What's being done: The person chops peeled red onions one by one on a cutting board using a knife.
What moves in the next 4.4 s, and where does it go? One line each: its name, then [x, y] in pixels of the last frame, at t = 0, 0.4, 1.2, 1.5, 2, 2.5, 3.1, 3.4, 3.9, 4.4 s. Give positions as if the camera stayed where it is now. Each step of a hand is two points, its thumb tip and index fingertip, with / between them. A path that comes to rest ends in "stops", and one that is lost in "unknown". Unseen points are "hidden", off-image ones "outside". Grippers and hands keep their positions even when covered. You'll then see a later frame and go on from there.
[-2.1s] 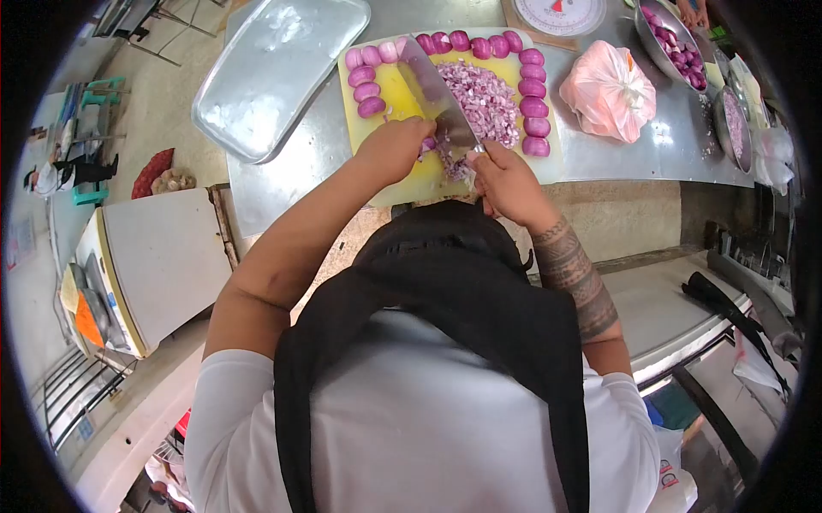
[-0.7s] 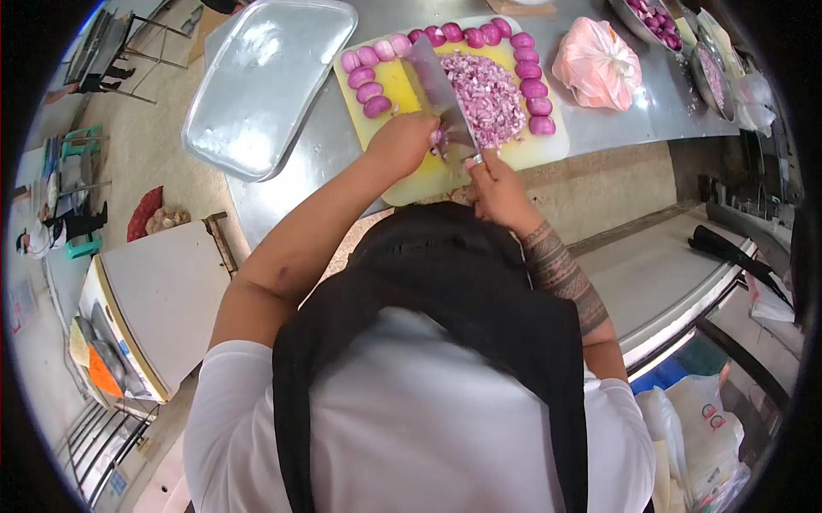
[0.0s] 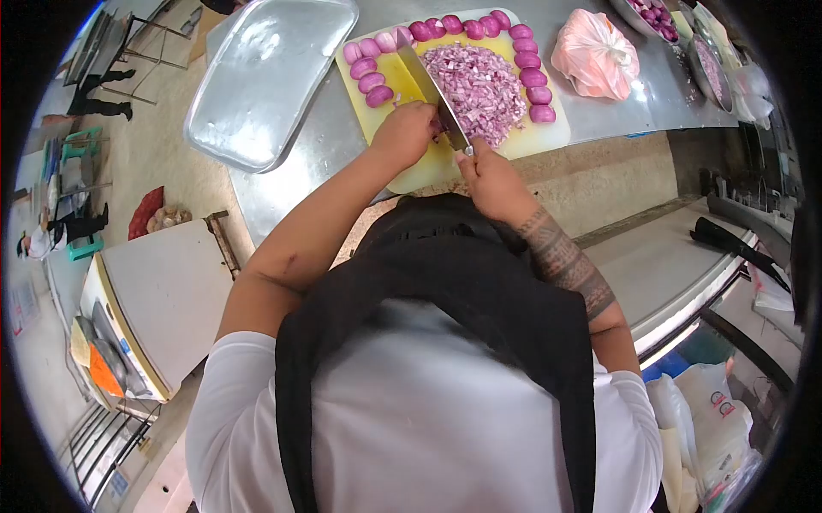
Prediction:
steel cleaver knife: [432, 92] [444, 94] [435, 98] [432, 99] [429, 99] [451, 97] [472, 101] [465, 103] [538, 52] [457, 92]
peeled red onion: [379, 96] [379, 96] [379, 96] [379, 96] [379, 96] [381, 94] [365, 115] [395, 142] stops
left hand: [433, 126]/[430, 120] [429, 129]/[433, 124] [433, 133]/[432, 132] [432, 135]/[426, 133] [429, 133]/[423, 133] [377, 99]/[377, 82] [380, 121]/[361, 108] [406, 146]/[391, 130] [425, 92]/[430, 84] [407, 100]/[406, 93]
right hand: [463, 153]/[475, 153] [471, 157]/[481, 157] [462, 164]/[472, 162] [458, 166]/[468, 159] [453, 161]/[461, 156] [496, 169]/[496, 165] [546, 129]/[540, 125] [531, 153]/[523, 143] [572, 121]/[561, 120] [500, 160]/[500, 156]

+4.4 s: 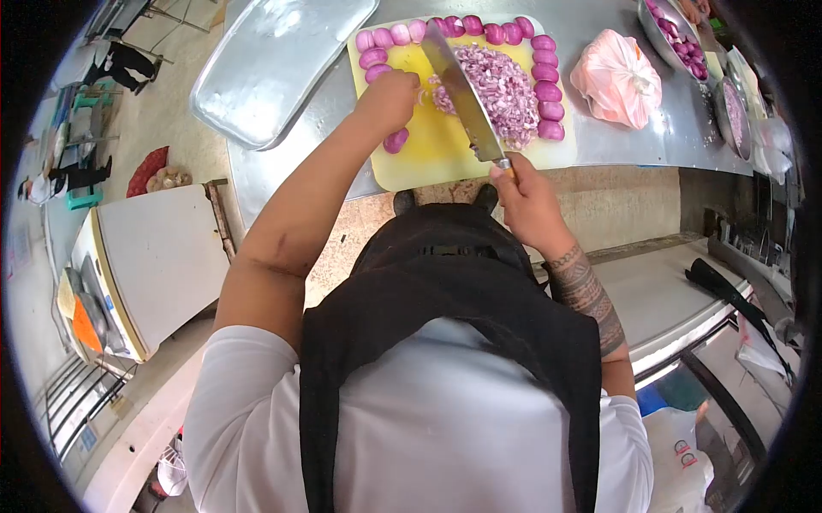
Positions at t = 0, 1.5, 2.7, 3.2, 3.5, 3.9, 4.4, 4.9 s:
steel cleaver knife: [462, 96] [469, 102] [464, 102] [453, 97] [454, 112] [451, 91] [451, 89] [440, 91]
peeled red onion: [396, 140] [415, 124] [426, 122] [426, 122] [418, 122] [440, 121] stops
left hand: [413, 96]/[413, 89] [418, 132]/[414, 115] [434, 99]/[425, 95] [422, 111]/[422, 99] [413, 121]/[409, 104] [429, 124]/[438, 112] [428, 132]/[435, 115] [428, 134]/[429, 116]
right hand: [496, 173]/[498, 168] [521, 162]/[520, 159] [499, 167]/[503, 162] [490, 158]/[496, 153] [495, 181]/[495, 177] [489, 153]/[485, 155] [480, 150]/[478, 159] [460, 154]/[466, 163]

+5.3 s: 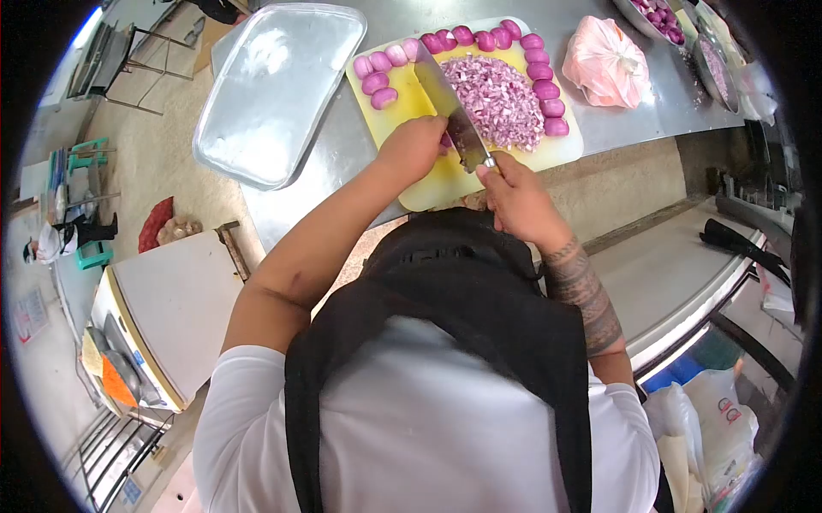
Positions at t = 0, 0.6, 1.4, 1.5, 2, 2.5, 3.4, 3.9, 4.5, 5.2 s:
steel cleaver knife: [452, 109] [451, 110] [449, 107] [453, 109] [456, 108] [441, 113] [476, 98] [479, 116] [441, 130] [442, 143]
left hand: [441, 152]/[438, 137] [445, 150]/[441, 136] [447, 146]/[443, 136] [444, 145]/[440, 136] [442, 150]/[443, 139] [441, 147]/[440, 145] [435, 140]/[429, 138] [432, 144]/[427, 144] [435, 152]/[433, 145] [373, 220]/[367, 207]
right hand: [479, 172]/[484, 181] [471, 176]/[473, 186] [474, 171]/[481, 172] [475, 173]/[483, 175] [483, 173]/[491, 177] [467, 181]/[478, 179] [510, 172]/[508, 165] [546, 165]/[542, 156] [510, 156]/[506, 144] [523, 165]/[515, 156]

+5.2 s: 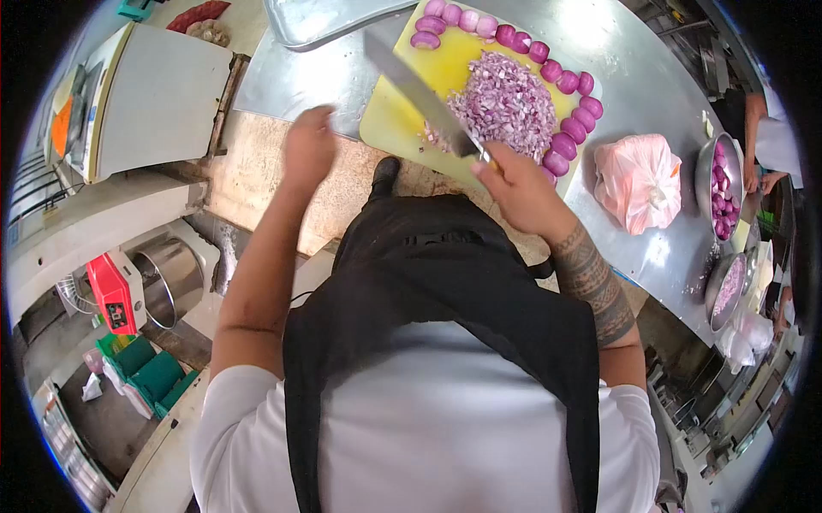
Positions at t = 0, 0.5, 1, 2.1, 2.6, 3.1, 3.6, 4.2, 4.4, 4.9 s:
steel cleaver knife: [423, 97] [445, 109] [444, 111] [525, 72] [422, 132] [432, 83] [428, 74] [414, 66] [411, 68] [416, 73]
peeled red onion: [425, 40] [425, 40] [425, 40] [427, 39] [354, 29] [415, 107] stops
left hand: [326, 121]/[332, 109] [316, 303]/[306, 300] [278, 318]/[275, 314] [417, 54]/[423, 36] [366, 31]/[352, 24] [403, 118]/[414, 95] [405, 118]/[415, 99] [410, 118]/[411, 99] [411, 117]/[411, 103] [417, 114]/[415, 105]
right hand: [474, 169]/[478, 160] [492, 171]/[498, 162] [489, 176]/[492, 159] [538, 165]/[530, 153] [464, 193]/[462, 184] [456, 145]/[456, 148] [449, 129]/[452, 140] [428, 130]/[436, 126] [426, 136]/[434, 139] [429, 140]/[443, 139]

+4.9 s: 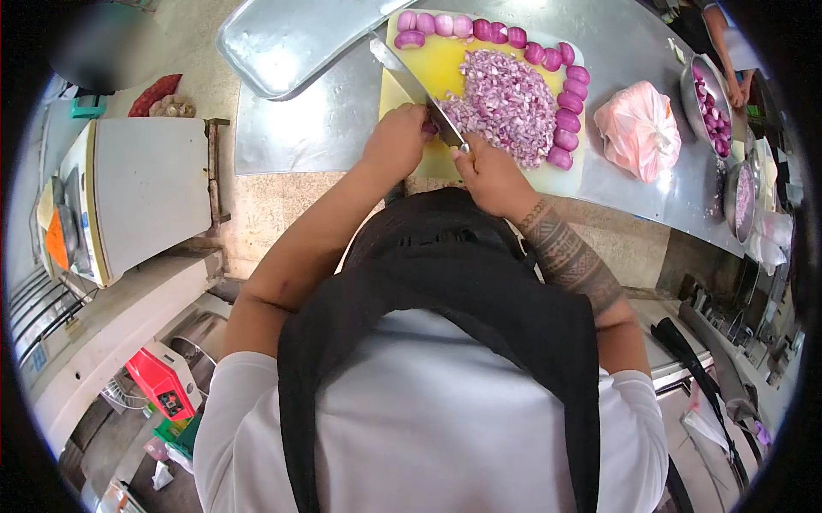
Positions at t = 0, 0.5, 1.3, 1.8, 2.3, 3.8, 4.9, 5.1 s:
steel cleaver knife: [419, 92] [417, 94] [419, 106] [410, 97] [418, 96] [405, 89] [449, 99] [467, 98]
left hand: [429, 132]/[424, 123] [427, 132]/[421, 122] [422, 136]/[423, 134] [423, 135]/[420, 132] [420, 137]/[422, 133] [413, 134]/[407, 134] [426, 115]/[429, 112] [378, 44]/[383, 37]
right hand: [453, 155]/[463, 150] [455, 156]/[461, 148] [453, 166]/[462, 154] [450, 166]/[462, 161] [450, 157]/[458, 155] [434, 155]/[446, 145] [465, 171]/[474, 166] [493, 186]/[497, 176]

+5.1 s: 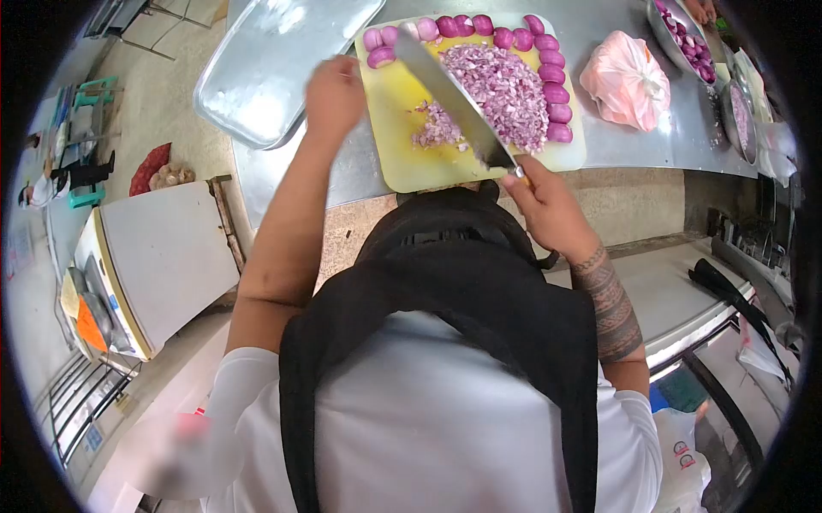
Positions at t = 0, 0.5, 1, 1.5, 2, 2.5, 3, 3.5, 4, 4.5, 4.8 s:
steel cleaver knife: [453, 101] [486, 91] [509, 93] [499, 118] [474, 106] [436, 80] [427, 75] [424, 77] [430, 90] [439, 88] [441, 90]
peeled red onion: [380, 56] [382, 56] [383, 62] [385, 65] [428, 120] [436, 116] [436, 120] [435, 120] [433, 123] [440, 120] [443, 119]
left hand: [351, 71]/[354, 62] [375, 66]/[372, 42] [387, 66]/[381, 45] [395, 69]/[381, 53] [433, 133]/[425, 113] [428, 133]/[428, 110] [435, 130]/[431, 109] [438, 128]/[430, 113] [438, 131]/[427, 117] [445, 123]/[441, 118] [442, 122]/[439, 115]
right hand: [503, 182]/[504, 170] [539, 151]/[531, 149] [571, 164]/[563, 161] [552, 173]/[549, 179] [524, 158]/[524, 157] [489, 127]/[491, 137] [472, 123]/[478, 129] [465, 125]/[470, 130] [467, 146]/[473, 149] [482, 149]/[490, 149] [476, 149]/[482, 145]

